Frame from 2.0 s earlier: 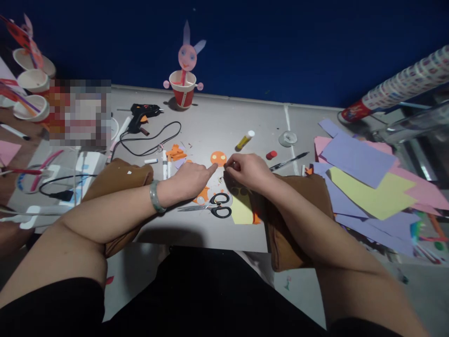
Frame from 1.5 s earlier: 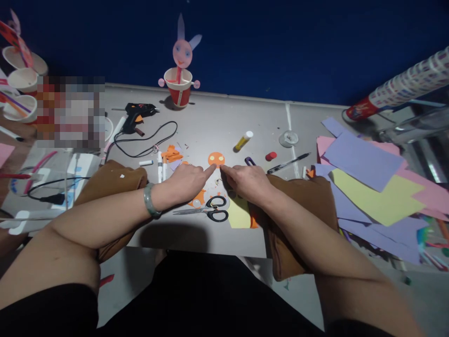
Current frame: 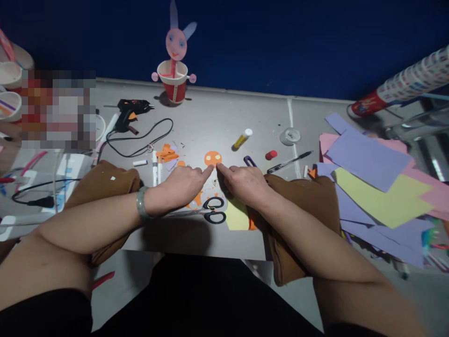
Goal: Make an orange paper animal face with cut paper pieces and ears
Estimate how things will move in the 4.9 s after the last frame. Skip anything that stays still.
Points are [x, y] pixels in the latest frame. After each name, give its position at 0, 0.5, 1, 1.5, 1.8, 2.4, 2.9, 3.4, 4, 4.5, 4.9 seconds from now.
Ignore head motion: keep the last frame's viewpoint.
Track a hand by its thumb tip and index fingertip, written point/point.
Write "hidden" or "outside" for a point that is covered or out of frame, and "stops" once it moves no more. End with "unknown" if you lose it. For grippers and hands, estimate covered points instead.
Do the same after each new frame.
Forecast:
left hand: [198, 180]/[210, 167] [197, 179]/[208, 167] [198, 180]/[208, 168] [200, 180]/[208, 171] [200, 180]/[208, 172] [198, 177]/[207, 168] [196, 177]/[209, 166] [194, 179]/[209, 166] [197, 179]/[207, 172] [199, 179]/[203, 176] [198, 178]/[207, 173]
right hand: [228, 176]/[219, 167] [228, 177]/[222, 171] [226, 176]/[221, 173] [227, 177]/[221, 173] [227, 176]/[220, 168] [226, 178]/[222, 178] [225, 176]/[217, 166] [225, 176]/[215, 165] [222, 179]/[216, 170] [251, 145]/[257, 124] [237, 145]/[244, 126]

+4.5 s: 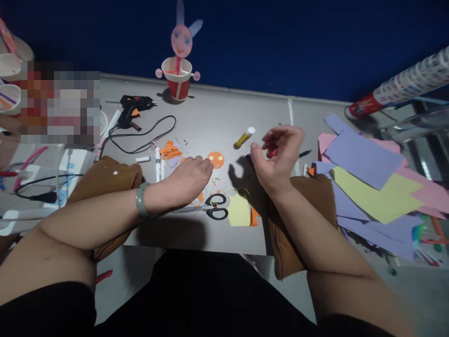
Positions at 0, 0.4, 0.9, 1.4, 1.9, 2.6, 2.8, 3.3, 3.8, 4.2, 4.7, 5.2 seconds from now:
yellow glue stick: [244, 139] [244, 137] [240, 140] [230, 162] [223, 162] [225, 159] [224, 161] [228, 158] [227, 158] [240, 148] [237, 146] [236, 147]
right hand: [254, 143]/[261, 123] [240, 143]/[247, 125] [237, 141]/[234, 138] [222, 165]/[223, 162] [215, 166]/[218, 164] [216, 164]/[219, 162] [217, 165]/[219, 163] [221, 160]/[223, 159] [217, 161]/[220, 160] [232, 149]/[237, 146] stops

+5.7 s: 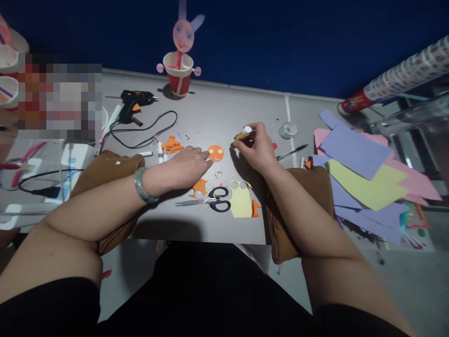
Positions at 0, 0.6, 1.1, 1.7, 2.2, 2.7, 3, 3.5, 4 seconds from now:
yellow glue stick: [241, 137] [235, 145] [235, 147] [248, 138] stops
left hand: [202, 166]/[204, 168] [201, 166]/[204, 166] [200, 167]/[203, 167] [200, 167]/[203, 168] [200, 167]/[203, 168] [201, 167]/[203, 168] [202, 167]/[203, 168] [201, 167]/[202, 169] [210, 162]/[213, 153]
right hand: [236, 141]/[242, 127] [221, 157]/[223, 159] [234, 150]/[238, 149] [245, 138]/[246, 136] [240, 141]/[245, 131] [217, 161]/[216, 162] [217, 162]/[217, 163] [216, 162]/[218, 164] [221, 159]/[223, 163]

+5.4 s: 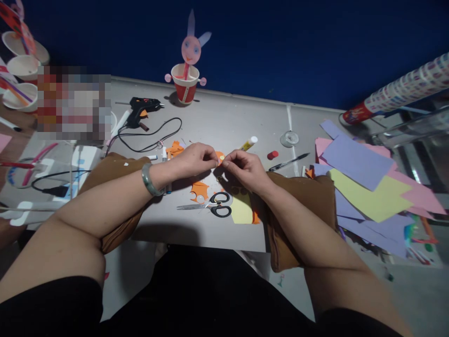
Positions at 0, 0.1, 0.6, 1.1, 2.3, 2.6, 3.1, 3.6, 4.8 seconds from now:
left hand: [215, 162]/[215, 166] [211, 161]/[212, 164] [212, 185]/[216, 169] [210, 190]/[212, 171] [206, 189]/[213, 170] [207, 189]/[213, 170] stops
right hand: [221, 161]/[225, 165] [222, 161]/[225, 165] [223, 161]/[225, 165] [221, 162]/[223, 166] [222, 163]/[222, 166] [223, 163]/[222, 166] [223, 164]/[223, 166] [228, 173]/[226, 174] [231, 173]/[224, 167]

